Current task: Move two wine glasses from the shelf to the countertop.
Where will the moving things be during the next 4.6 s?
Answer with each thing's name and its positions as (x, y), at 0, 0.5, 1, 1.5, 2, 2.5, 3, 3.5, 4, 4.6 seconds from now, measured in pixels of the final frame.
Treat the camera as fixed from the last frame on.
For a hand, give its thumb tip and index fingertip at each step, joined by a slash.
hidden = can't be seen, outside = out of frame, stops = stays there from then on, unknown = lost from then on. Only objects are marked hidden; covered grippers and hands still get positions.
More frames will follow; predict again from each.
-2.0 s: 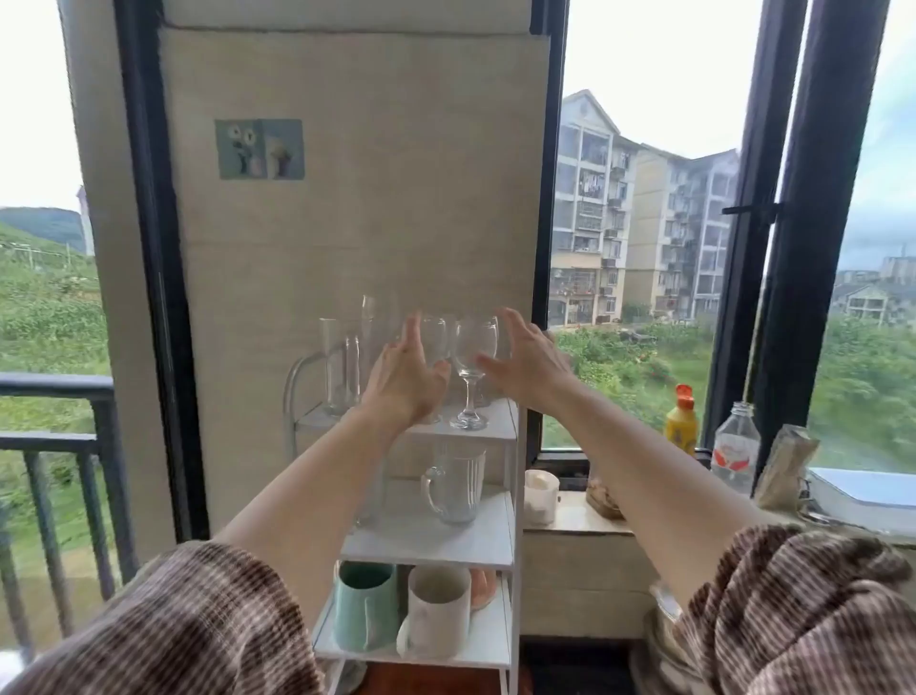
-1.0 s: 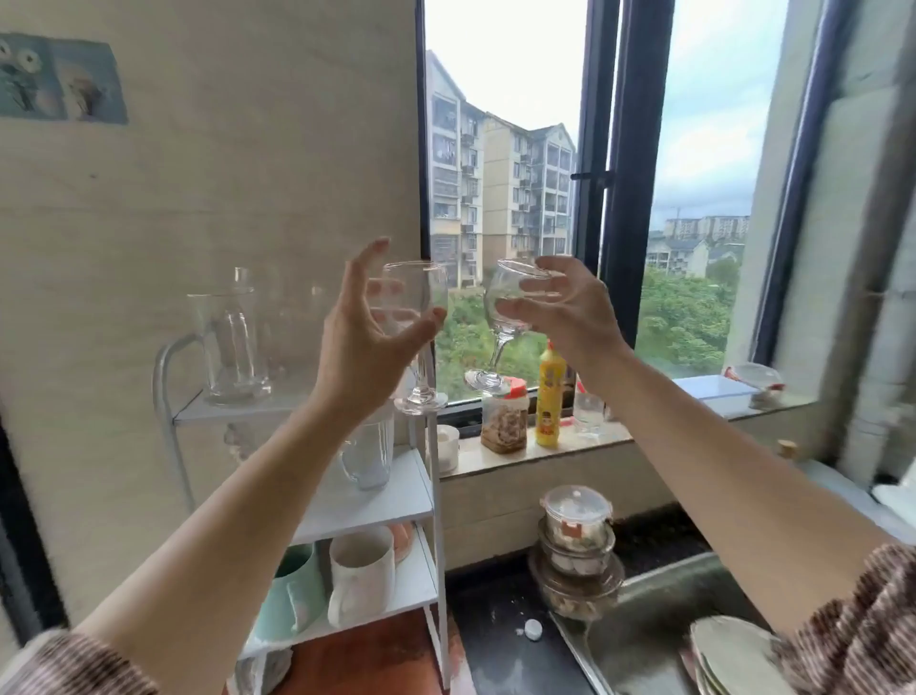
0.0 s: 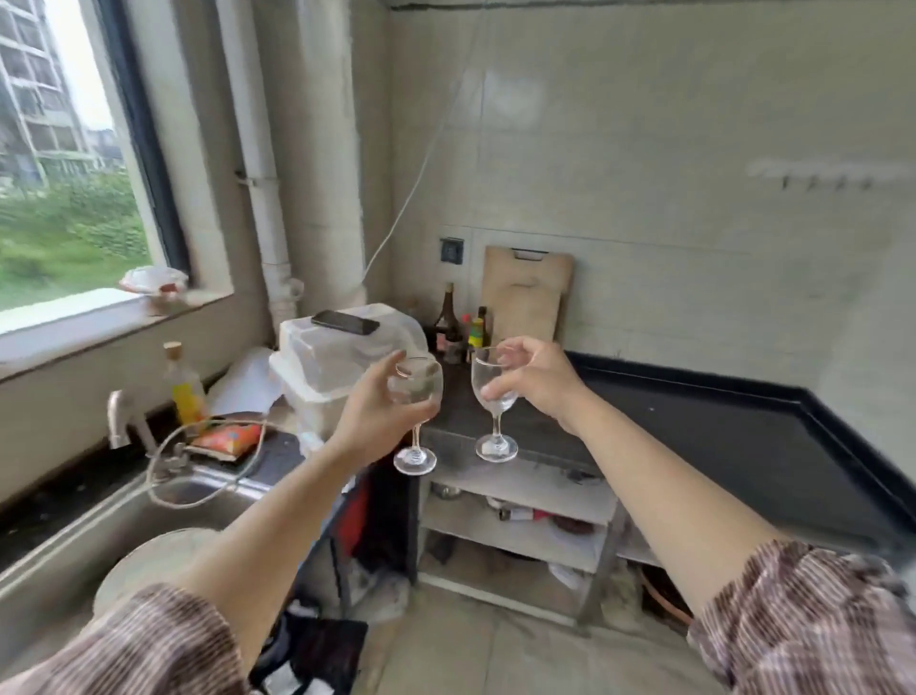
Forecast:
small wine glass: (415, 406) (576, 379) (616, 363) (629, 370) (619, 367) stops
small wine glass: (495, 397) (626, 386) (650, 370) (655, 372) (639, 370) stops
left hand: (440, 404)/(406, 350) (594, 374)/(578, 341) (630, 358)/(615, 332) (641, 363)/(623, 344) (630, 363)/(618, 344) (628, 357)/(610, 340) (577, 337)/(567, 332) (469, 383)/(449, 379) (115, 532)/(48, 540) unknown
right hand: (481, 394)/(492, 350) (615, 377)/(625, 355) (645, 359)/(656, 347) (652, 364)/(658, 353) (639, 360)/(643, 349) (641, 357)/(649, 344) (594, 335)/(594, 329) (497, 374)/(487, 360) (210, 483)/(188, 446) outside

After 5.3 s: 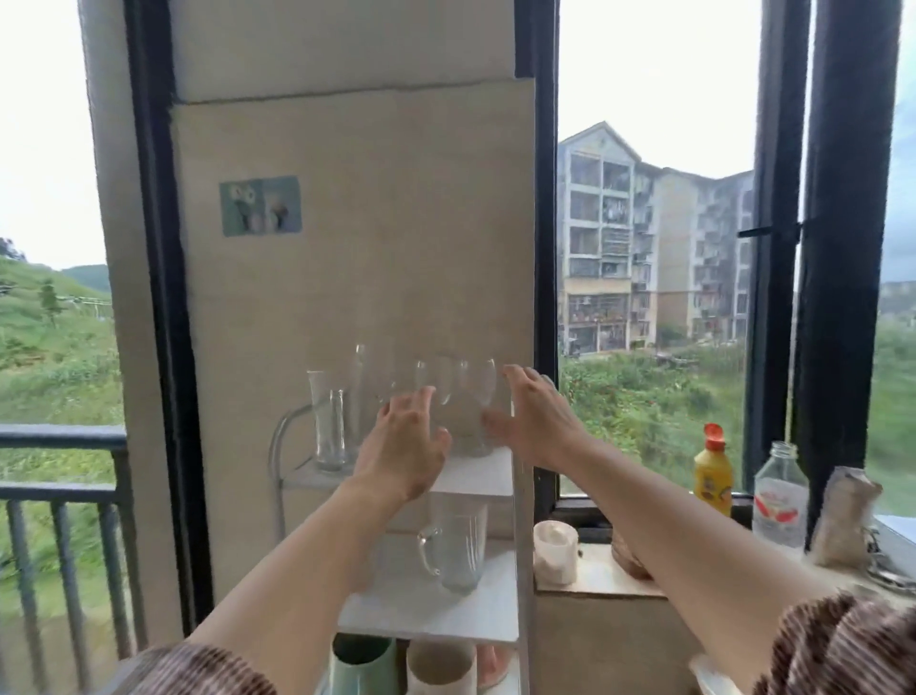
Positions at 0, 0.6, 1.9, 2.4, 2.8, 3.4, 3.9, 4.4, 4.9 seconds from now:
small wine glass: (432, 390) (435, 397) (846, 551) hidden hidden hidden hidden hidden hidden
small wine glass: (478, 398) (476, 398) outside hidden hidden hidden hidden hidden hidden
left hand: (442, 423)/(427, 380) (447, 383)/(432, 358) outside/(783, 447) unknown
right hand: (480, 411)/(500, 373) (457, 379)/(489, 350) outside unknown

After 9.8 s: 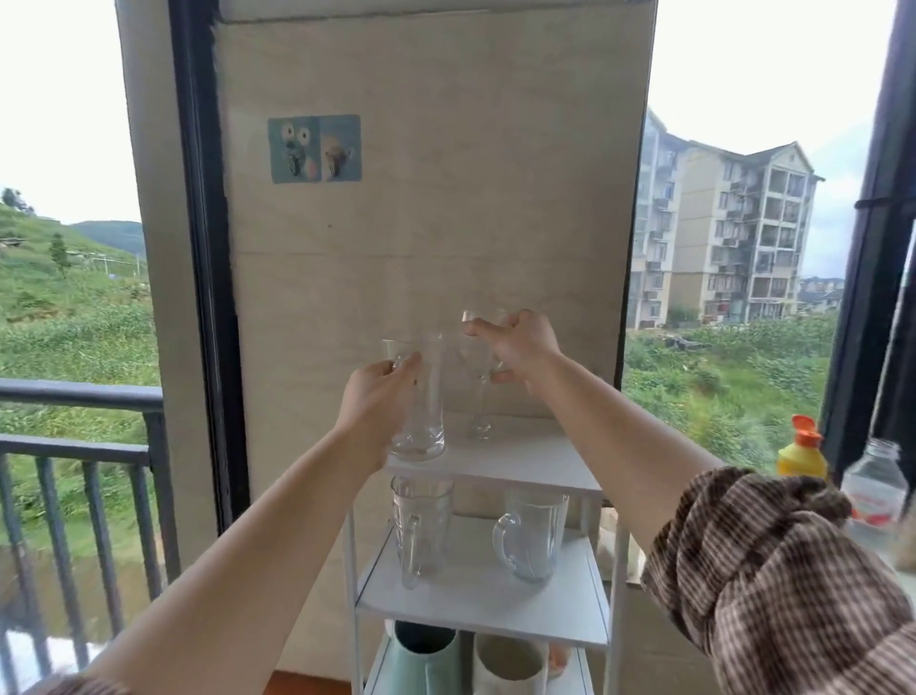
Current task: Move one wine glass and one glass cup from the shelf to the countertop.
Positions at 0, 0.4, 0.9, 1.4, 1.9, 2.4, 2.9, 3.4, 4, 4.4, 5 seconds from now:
large wine glass: (484, 361) (589, 337) outside hidden hidden hidden hidden hidden hidden hidden hidden
tall smooth glass cup with handle: (415, 397) (455, 374) (911, 568) hidden hidden hidden hidden hidden hidden hidden hidden
left hand: (416, 356)/(416, 374) (434, 337)/(430, 358) (897, 531)/(905, 551) unknown
right hand: (461, 322)/(491, 330) (577, 290)/(592, 313) outside unknown

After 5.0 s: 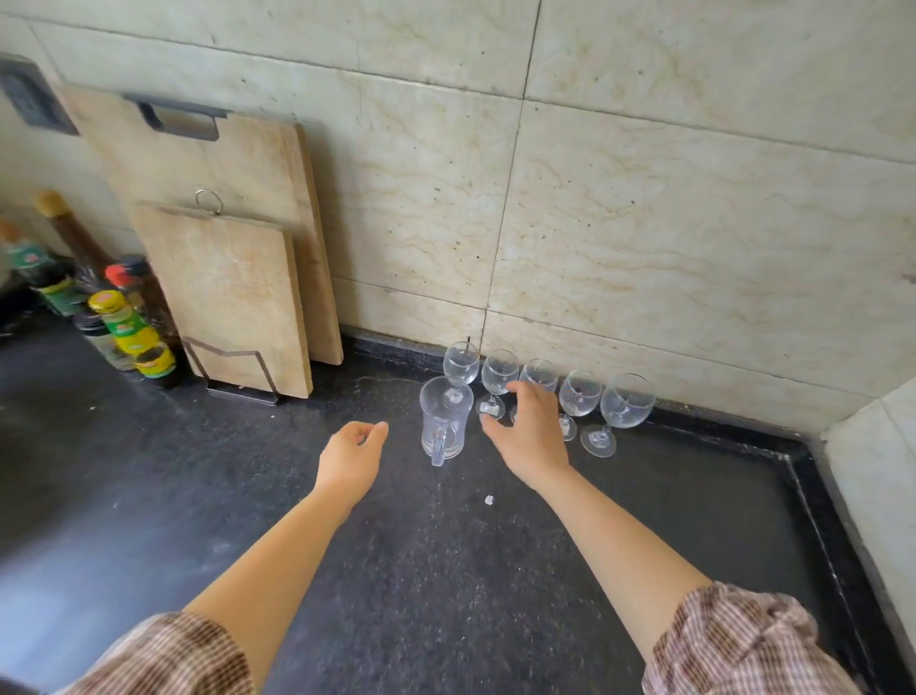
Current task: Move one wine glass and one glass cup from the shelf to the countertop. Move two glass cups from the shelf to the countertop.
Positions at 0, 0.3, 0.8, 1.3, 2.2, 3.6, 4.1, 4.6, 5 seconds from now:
left hand: (379, 419)/(372, 426) (229, 498)/(234, 497) unknown
right hand: (484, 412)/(506, 386) (316, 502)/(337, 449) outside unknown

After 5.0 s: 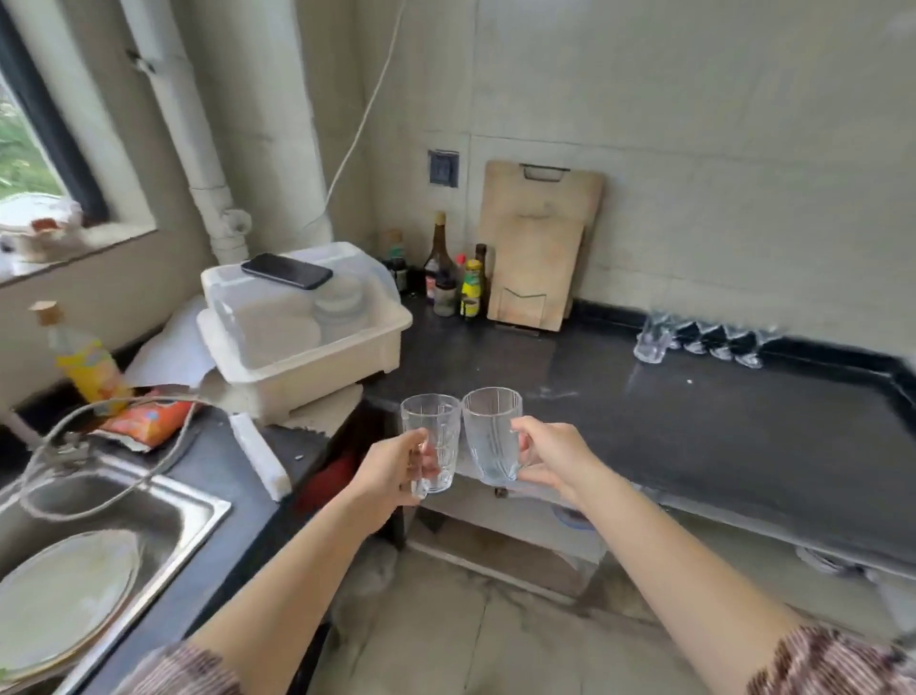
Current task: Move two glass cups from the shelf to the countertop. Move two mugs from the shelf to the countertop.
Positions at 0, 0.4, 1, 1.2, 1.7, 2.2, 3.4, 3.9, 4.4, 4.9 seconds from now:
square-patterned glass cup with handle: (431, 443) (585, 354) (713, 328) (731, 319) (727, 310) (724, 307) (739, 321) hidden hidden hidden
ribbed glass cup with handle: (494, 436) (629, 373) (745, 339) (759, 330) (759, 316) (749, 320) (775, 326) hidden hidden hidden
left hand: (426, 435)/(437, 450) (573, 379)/(580, 390) (692, 358)/(698, 372) (710, 350)/(715, 362) (706, 345)/(707, 355) (696, 347)/(703, 353) (514, 402)/(494, 398) outside unknown
right hand: (511, 427)/(522, 446) (634, 386)/(633, 399) (743, 356)/(739, 367) (753, 350)/(748, 362) (742, 346)/(732, 351) (736, 354)/(725, 360) (549, 395)/(540, 380) (241, 631)/(215, 574) outside unknown

